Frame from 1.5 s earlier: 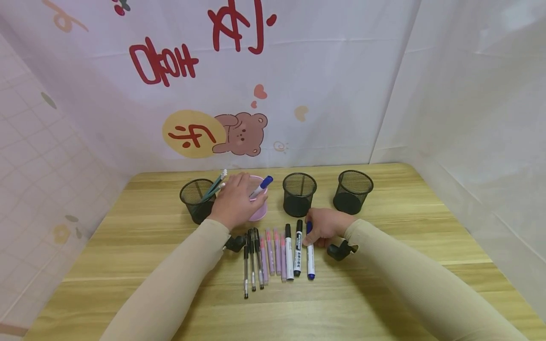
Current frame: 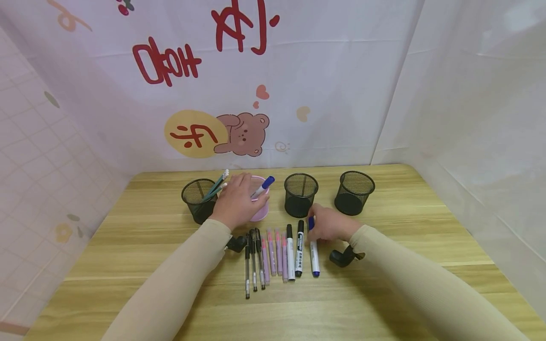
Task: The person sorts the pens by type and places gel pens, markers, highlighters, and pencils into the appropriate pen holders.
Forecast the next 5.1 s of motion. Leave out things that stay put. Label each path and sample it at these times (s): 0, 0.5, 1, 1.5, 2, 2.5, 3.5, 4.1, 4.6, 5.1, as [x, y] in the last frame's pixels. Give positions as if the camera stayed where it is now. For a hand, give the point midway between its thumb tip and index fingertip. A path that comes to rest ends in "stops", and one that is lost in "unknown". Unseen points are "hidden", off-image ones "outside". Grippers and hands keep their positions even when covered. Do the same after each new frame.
white marker with blue cap: [314, 248] [315, 243] [314, 241] [313, 240] [310, 227] [300, 210] [295, 181] [290, 176] [285, 178] [281, 179]
right hand: [310, 231] [311, 221] [311, 220] [308, 217] [305, 203] [306, 188] [311, 167] [306, 167] [302, 169] [297, 170]

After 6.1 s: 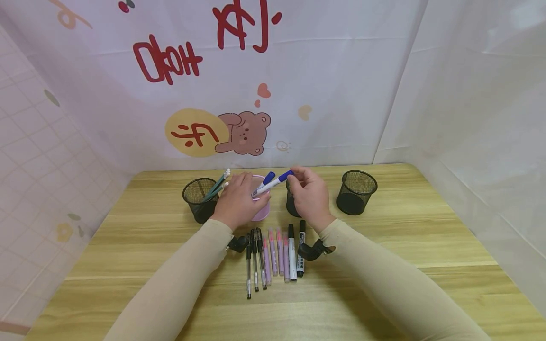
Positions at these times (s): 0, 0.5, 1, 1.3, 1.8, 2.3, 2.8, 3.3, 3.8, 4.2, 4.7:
right hand: [289, 173] [287, 175] [288, 179] [287, 191] [293, 215] [299, 223] [301, 229] [303, 231] stops

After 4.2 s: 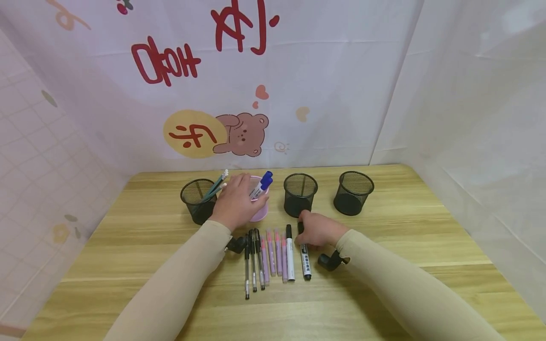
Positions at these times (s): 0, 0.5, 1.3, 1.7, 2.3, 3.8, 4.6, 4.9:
white marker with black cap and black end: [305, 251] [304, 251] [305, 251] [305, 250] [303, 247] [295, 214] [296, 193] [296, 186]
right hand: [298, 235] [299, 235] [300, 233] [300, 231] [300, 224] [301, 193] [310, 176] [313, 172]

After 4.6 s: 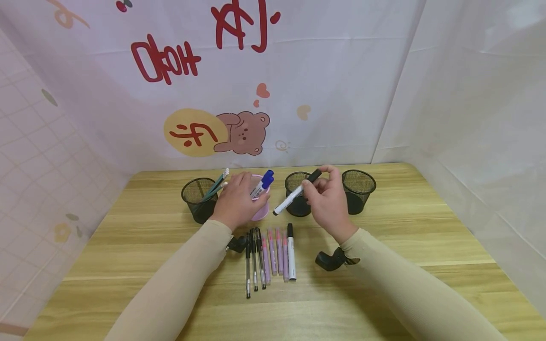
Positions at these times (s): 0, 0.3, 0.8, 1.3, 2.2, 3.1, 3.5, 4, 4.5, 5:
white marker with black cap and black end: [297, 192] [297, 185] [296, 178] [291, 178] [280, 183] [274, 185] [262, 192] stops
right hand: [311, 175] [315, 171] [316, 169] [311, 170] [299, 176] [293, 178] [290, 181] [288, 183] [288, 185] [286, 194]

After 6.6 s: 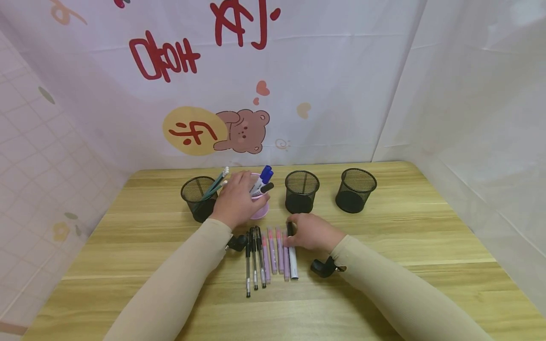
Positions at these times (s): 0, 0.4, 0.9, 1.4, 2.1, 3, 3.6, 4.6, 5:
white marker with black cap: [293, 251] [295, 251] [298, 252] [299, 252] [299, 252] [299, 247] [295, 235] [287, 203] [289, 193]
right hand: [286, 234] [287, 234] [292, 234] [294, 236] [294, 236] [293, 229] [293, 215] [295, 186] [300, 177]

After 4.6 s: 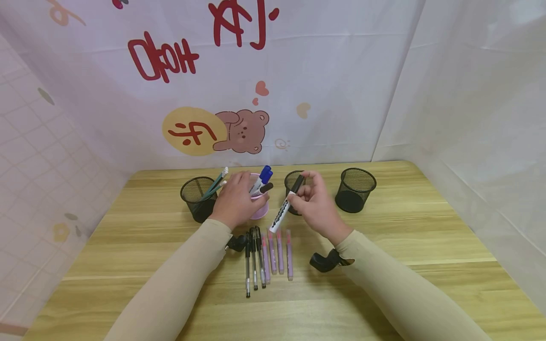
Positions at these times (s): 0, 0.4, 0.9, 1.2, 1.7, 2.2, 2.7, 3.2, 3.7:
white marker with black cap: [287, 204] [288, 193] [290, 185] [293, 179] [297, 171] [295, 170] [292, 171] [289, 173] [285, 175]
right hand: [295, 186] [300, 177] [306, 170] [310, 167] [316, 161] [312, 160] [307, 161] [302, 164] [298, 167]

